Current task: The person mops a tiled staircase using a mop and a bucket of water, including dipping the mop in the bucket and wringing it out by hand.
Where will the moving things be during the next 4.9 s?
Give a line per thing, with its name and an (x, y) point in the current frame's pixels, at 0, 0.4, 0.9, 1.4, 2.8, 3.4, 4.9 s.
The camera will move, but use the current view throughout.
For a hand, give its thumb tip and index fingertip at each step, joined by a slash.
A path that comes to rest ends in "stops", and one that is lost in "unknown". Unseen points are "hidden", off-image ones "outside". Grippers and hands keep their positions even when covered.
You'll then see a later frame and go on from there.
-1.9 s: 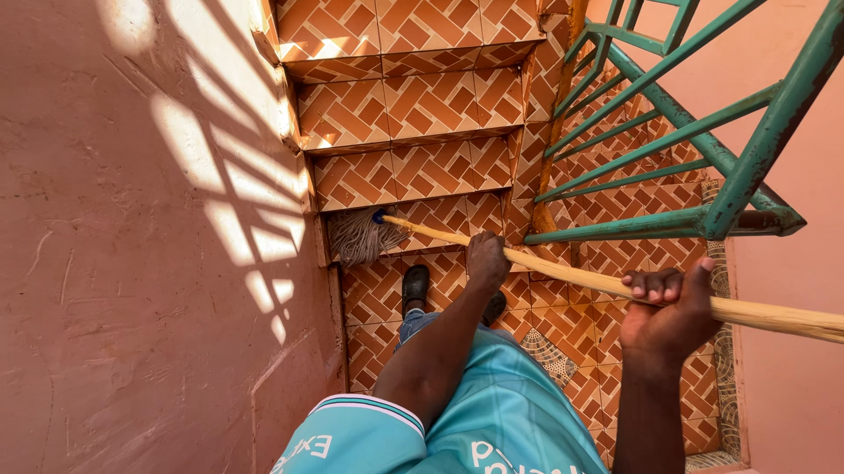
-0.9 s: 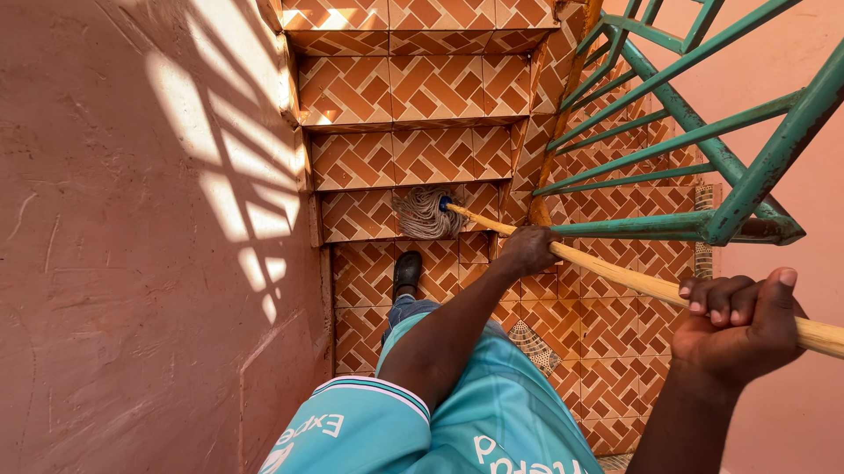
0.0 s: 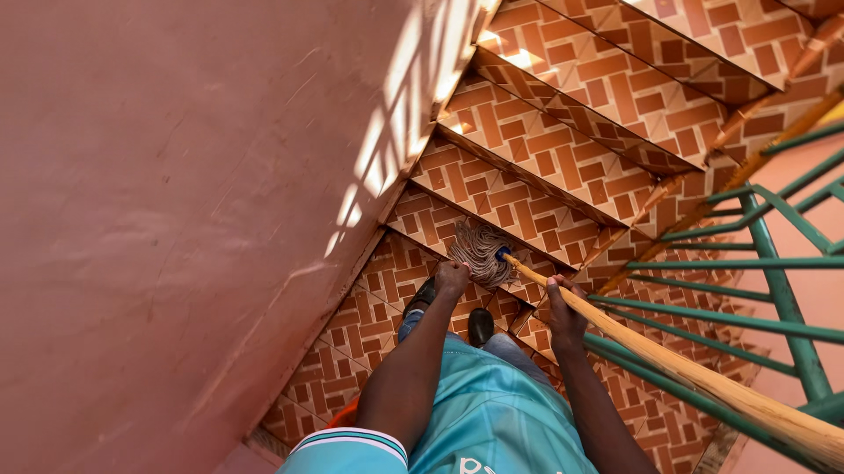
string mop with wooden handle: (570, 298) (555, 281) (434, 416) outside outside outside outside
left hand: (464, 266)/(465, 276) (441, 336)/(447, 339) (405, 391)/(421, 392) (359, 472)/(367, 459) outside outside (392, 469)/(388, 449)
right hand: (554, 280)/(552, 278) (556, 259)/(545, 280) (518, 330)/(505, 371) outside outside outside outside

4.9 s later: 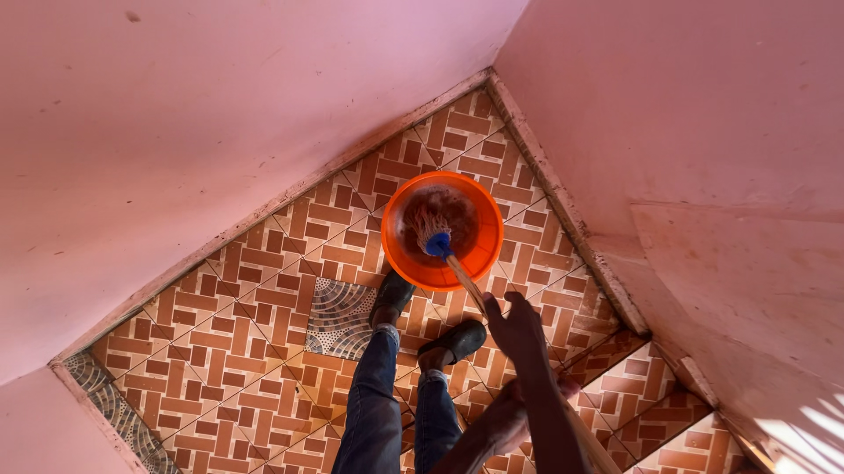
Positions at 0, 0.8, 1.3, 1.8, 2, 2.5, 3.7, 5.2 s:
string mop with wooden handle: (475, 292) (473, 296) (482, 306) (503, 322) (512, 324) (494, 323) (485, 303) (472, 316)
left hand: (555, 398)/(566, 386) (462, 298)/(488, 308) (469, 321)/(503, 335) (470, 283)/(488, 277) (470, 257)/(497, 236) (513, 252)/(507, 252) (472, 231)/(473, 239) (502, 250)/(497, 251)
right hand: (487, 294)/(506, 297) (518, 286)/(493, 308) (501, 249)/(456, 257) (533, 275)/(468, 291) (542, 291)/(478, 311) (479, 304)/(474, 312) (475, 282)/(466, 288) (457, 295)/(449, 294)

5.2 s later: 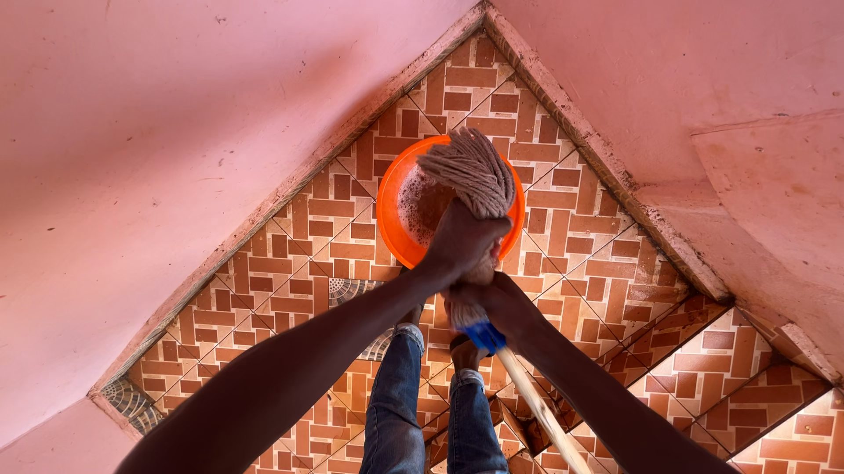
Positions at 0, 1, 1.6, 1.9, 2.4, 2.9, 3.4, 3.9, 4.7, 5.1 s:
string mop with wooden handle: (477, 323) (489, 324) (481, 346) (485, 336) (515, 345) (518, 348) (490, 331) (493, 329) (515, 354) (495, 339)
left hand: (508, 226)/(501, 228) (487, 234)/(488, 244) (496, 315)/(429, 259) (407, 285)/(418, 288) (490, 212)/(501, 188) (510, 210)/(495, 214) (488, 216)/(468, 212) (429, 204)/(457, 189) (502, 192)/(514, 212) (486, 193)/(487, 216)
right hand: (454, 295)/(447, 294) (468, 299)/(464, 302) (484, 234)/(425, 252) (491, 244)/(438, 252) (543, 301)/(460, 303) (455, 290)/(459, 305) (442, 257)/(464, 244) (467, 296)/(443, 282) (476, 327)/(461, 323) (455, 289)/(459, 276)

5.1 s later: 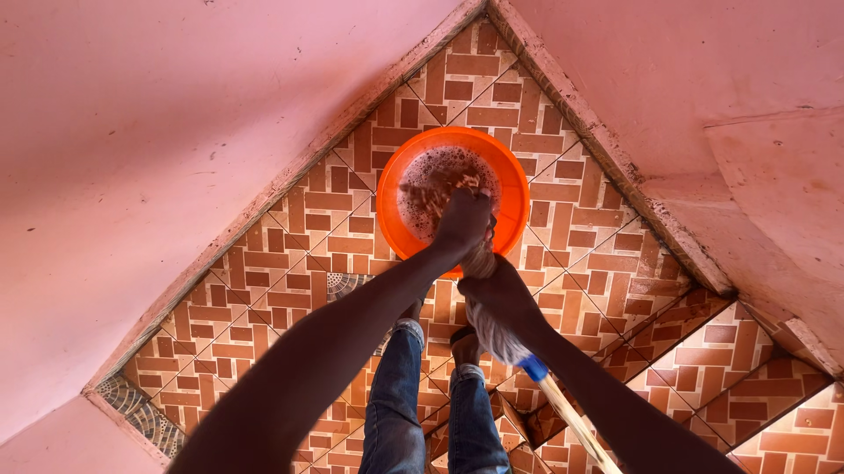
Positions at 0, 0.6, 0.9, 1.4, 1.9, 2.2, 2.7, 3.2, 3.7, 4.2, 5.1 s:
string mop with wooden handle: (504, 340) (496, 330) (511, 336) (553, 323) (564, 355) (569, 357) (511, 347) (495, 321) (524, 292) (544, 245) (521, 281)
left hand: (494, 187)/(495, 211) (483, 191)/(480, 203) (482, 172)/(501, 190) (463, 209)/(615, 161) (519, 198)/(513, 259) (551, 181)/(539, 241) (525, 180)/(511, 216) (499, 177)/(497, 199) (481, 211)/(470, 201) (595, 272)/(523, 240) (552, 306)/(550, 281)
right hand: (462, 288)/(466, 274) (457, 265)/(477, 248) (486, 280)/(473, 276) (573, 298)/(505, 317) (613, 397)/(513, 383) (573, 406)/(509, 375) (473, 294)/(477, 295) (467, 262)/(476, 254) (494, 234)/(513, 204) (518, 221)/(563, 187) (485, 276)/(460, 218)

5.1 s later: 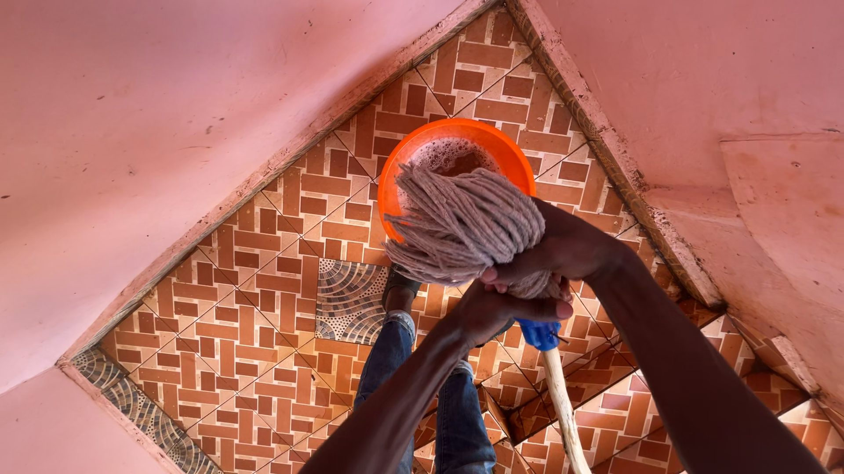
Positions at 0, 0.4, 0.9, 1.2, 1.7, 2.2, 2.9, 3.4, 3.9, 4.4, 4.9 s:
string mop with wooden handle: (530, 287) (528, 277) (540, 289) (552, 255) (521, 295) (501, 276) (501, 274) (511, 292) (541, 429) outside outside
left hand: (560, 315)/(559, 289) (559, 298)/(556, 263) (572, 316)/(504, 260) (551, 269)/(514, 239) (545, 301)/(537, 276) (527, 281)/(525, 252) (522, 262)/(519, 246) (524, 262)/(523, 249) (569, 334)/(565, 318) (658, 381)/(661, 351) outside
right hand: (495, 280)/(470, 216) (489, 222)/(495, 197) (536, 192)/(558, 177) (540, 204)/(577, 181) (501, 259)/(519, 219) (479, 236)/(478, 201) (468, 210)/(465, 177) (571, 297)/(559, 287) outside outside outside

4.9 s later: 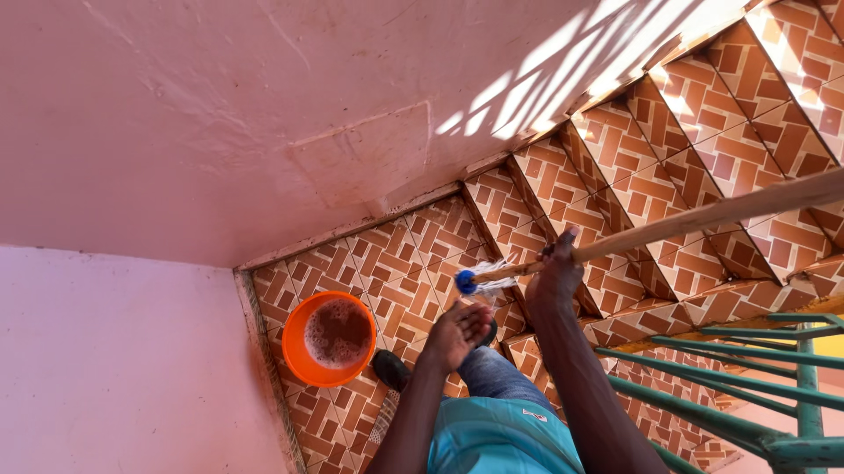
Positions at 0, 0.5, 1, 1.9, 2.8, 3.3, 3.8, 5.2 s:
string mop with wooden handle: (574, 255) (703, 267) (731, 280) (695, 224) (705, 258) (740, 275) (704, 294) (659, 258)
left hand: (458, 299)/(480, 307) (636, 244)/(648, 269) (643, 256)/(642, 269) (645, 235)/(640, 228) (642, 267)/(641, 270) (687, 300)/(667, 300) (639, 302)/(634, 302) (609, 245)/(604, 243)
right hand: (579, 230)/(562, 249) (748, 237)/(715, 262) (839, 266)/(815, 261) (836, 227)/(801, 226) outside outside outside outside/(805, 346)

